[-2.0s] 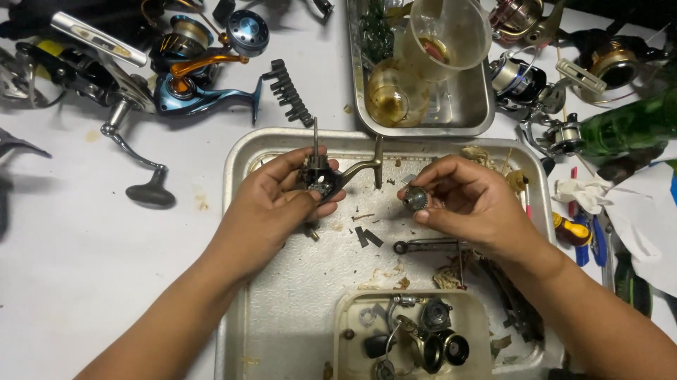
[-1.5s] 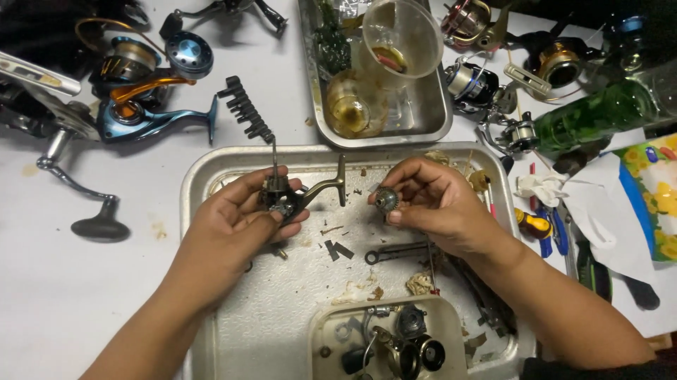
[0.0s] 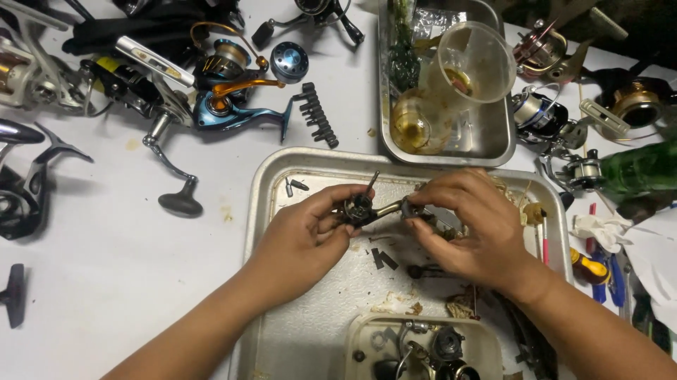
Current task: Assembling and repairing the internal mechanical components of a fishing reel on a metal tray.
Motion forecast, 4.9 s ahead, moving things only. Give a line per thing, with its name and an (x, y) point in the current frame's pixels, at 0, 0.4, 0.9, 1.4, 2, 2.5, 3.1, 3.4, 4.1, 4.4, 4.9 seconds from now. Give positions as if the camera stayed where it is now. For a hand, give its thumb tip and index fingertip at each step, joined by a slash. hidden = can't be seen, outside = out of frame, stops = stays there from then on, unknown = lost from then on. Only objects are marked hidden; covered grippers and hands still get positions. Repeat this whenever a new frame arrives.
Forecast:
open fishing reel body with shaft and bronze foot: (360, 211) (357, 210) (354, 209) (351, 207) (349, 206) (352, 210) (350, 210) stops
round gray drive gear: (410, 209) (419, 205) (429, 200) (454, 198) (455, 199) (404, 213) (359, 214) (360, 213) (356, 214) (357, 215) (350, 213)
left hand: (351, 231)/(369, 195) (349, 231)/(364, 193) (348, 228)/(360, 189) (347, 229)/(352, 187) (343, 229)/(350, 185) (351, 223)/(354, 184) (351, 225)/(353, 184) (351, 226)/(356, 184) (350, 227)/(354, 183) (351, 226)/(356, 183) (347, 224)/(350, 178)
right hand: (409, 220)/(416, 201) (417, 220)/(420, 194) (432, 217)/(429, 189) (466, 211)/(454, 192) (465, 214)/(459, 192) (403, 233)/(412, 208) (360, 227)/(368, 212) (364, 229)/(369, 213) (362, 229)/(365, 214) (366, 220)/(365, 214) (356, 216)/(359, 212)

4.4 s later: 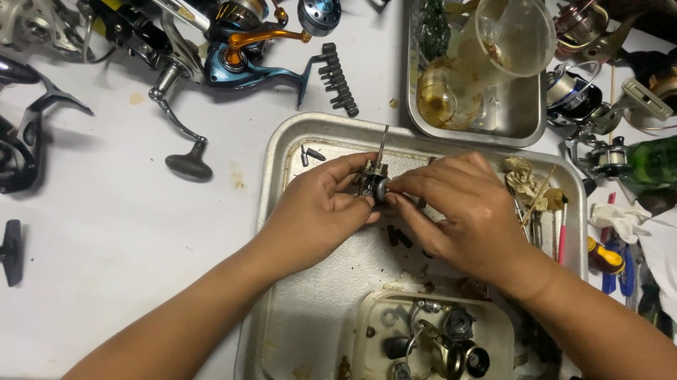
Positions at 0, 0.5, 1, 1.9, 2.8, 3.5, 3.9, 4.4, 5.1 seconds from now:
left hand: (374, 202)/(379, 157) (370, 200)/(372, 151) (368, 195)/(369, 153) (365, 187)/(368, 158) (367, 192)/(377, 162) (362, 191)/(374, 160) (365, 194)/(376, 160) (367, 194)/(374, 157) (381, 198)/(381, 165)
right hand: (390, 197)/(391, 190) (382, 192)/(385, 187) (388, 195)/(384, 185) (382, 191)/(374, 176) (385, 202)/(380, 190) (381, 206)/(381, 187) (383, 208)/(381, 194) (385, 201)/(380, 189) (391, 212)/(380, 192)

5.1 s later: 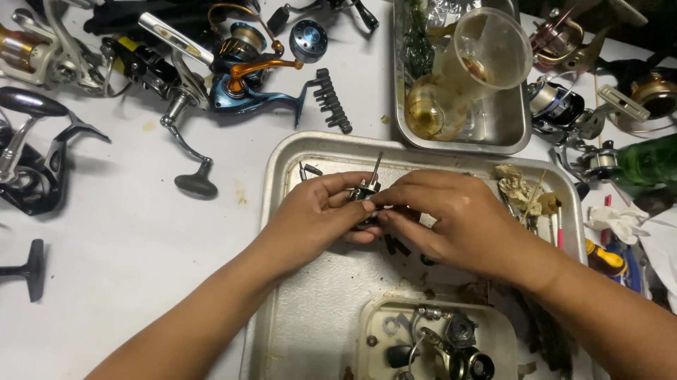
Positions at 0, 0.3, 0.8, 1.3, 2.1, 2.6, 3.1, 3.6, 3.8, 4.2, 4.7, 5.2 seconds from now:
open fishing reel body with shaft and bronze foot: (366, 202) (368, 207) (371, 208) (371, 204) (375, 206) (373, 209) (372, 210) (373, 217) (379, 223) (384, 235) stops
round gray drive gear: (373, 208) (376, 212) (380, 212) (382, 210) (385, 211) (383, 213) (381, 215) (385, 226) (386, 234) stops
left hand: (372, 206)/(373, 177) (373, 209)/(377, 183) (369, 204)/(377, 183) (368, 204)/(376, 176) (365, 208)/(374, 186) (363, 206)/(376, 183) (369, 216)/(376, 184) (380, 222)/(383, 192) (379, 226)/(387, 199) (385, 233)/(404, 204) (380, 230)/(402, 205) (379, 228)/(395, 202)
right hand: (380, 218)/(369, 200) (385, 216)/(379, 204) (387, 215)/(388, 207) (387, 214)/(389, 206) (393, 214)/(391, 210) (393, 211)/(388, 211) (393, 220)/(387, 217) (391, 226)/(387, 224) (416, 219)/(401, 215) (411, 222)/(404, 196) stops

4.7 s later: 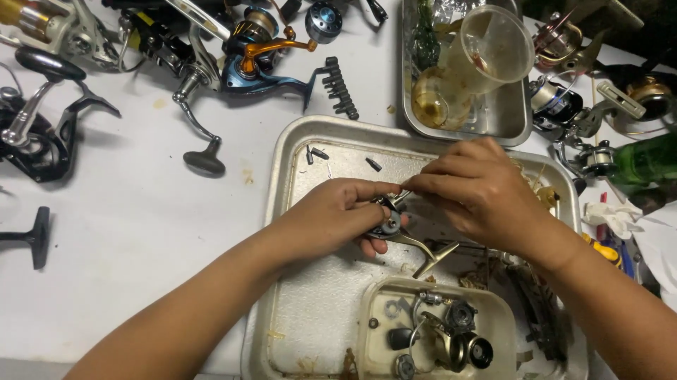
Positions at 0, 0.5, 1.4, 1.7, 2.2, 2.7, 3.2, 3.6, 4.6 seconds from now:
open fishing reel body with shaft and bronze foot: (390, 217) (389, 218) (387, 208) (384, 206) (384, 204) (383, 199) (381, 198) (380, 197) (389, 214)
round gray drive gear: (390, 223) (390, 222) (392, 211) (391, 208) (390, 206) (390, 204) (387, 201) (386, 199) (396, 216)
left hand: (388, 210)/(409, 191) (388, 209)/(402, 189) (379, 205)/(395, 180) (380, 204)/(391, 178) (381, 202)/(391, 176) (382, 199)/(387, 170) (382, 197)/(387, 171) (381, 196)/(382, 170) (395, 210)/(411, 194)
right hand: (417, 205)/(410, 185) (415, 205)/(407, 182) (399, 216)/(400, 204) (396, 207)/(399, 199) (396, 205)/(400, 198) (396, 214)/(398, 203) (395, 208)/(394, 197) (393, 204)/(393, 194) (406, 215)/(393, 205)

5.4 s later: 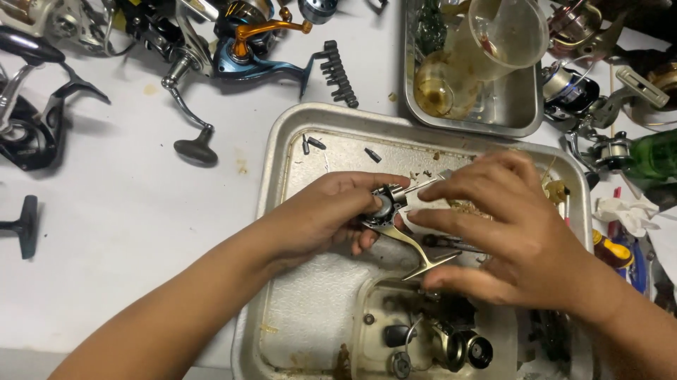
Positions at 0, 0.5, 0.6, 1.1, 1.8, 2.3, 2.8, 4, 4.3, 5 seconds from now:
open fishing reel body with shaft and bronze foot: (385, 211) (387, 215) (391, 217) (401, 227) (394, 207) (405, 210) stops
round gray drive gear: (381, 207) (384, 210) (388, 213) (397, 234) (411, 221) (418, 220) (421, 219) stops
left hand: (382, 205)/(415, 184) (385, 208)/(411, 188) (388, 213)/(414, 187) (403, 239)/(422, 198) (400, 228)/(412, 201) (404, 234)/(414, 197) (407, 240)/(409, 204) (403, 234)/(406, 198) (404, 231)/(411, 190) (399, 230)/(406, 192)
right hand: (420, 288)/(417, 220) (402, 280)/(406, 229) (404, 303)/(408, 232) (438, 251)/(425, 237) (416, 232)/(425, 221) (424, 229)/(428, 224) (428, 232)/(432, 218) (427, 217)/(424, 200) stops

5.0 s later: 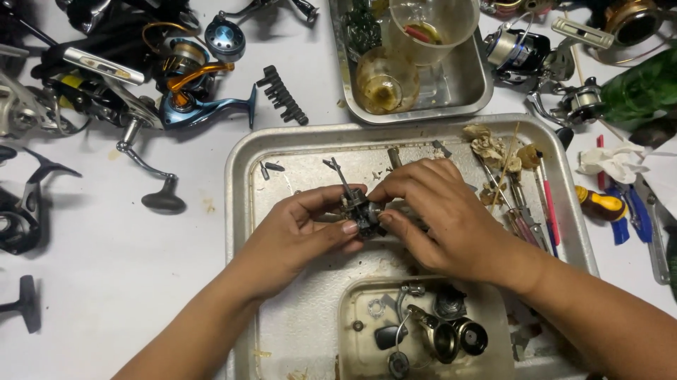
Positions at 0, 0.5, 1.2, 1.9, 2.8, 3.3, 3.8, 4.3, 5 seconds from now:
round gray drive gear: (374, 212) (374, 213) (372, 211) (365, 210) (367, 210) (367, 210) (363, 204) (364, 204) (365, 212)
left hand: (355, 233)/(363, 192) (354, 232)/(361, 194) (355, 233)/(357, 192) (354, 227)/(355, 188) (354, 225)/(357, 189) (354, 226)/(353, 187) (349, 220)/(350, 178) (346, 213)/(354, 182) (348, 226)/(351, 165)
right hand: (382, 218)/(376, 199) (384, 217)/(376, 199) (383, 224)/(379, 211) (374, 223)/(372, 212) (374, 224)/(376, 212) (373, 217)/(375, 208) (370, 218)/(371, 204) stops

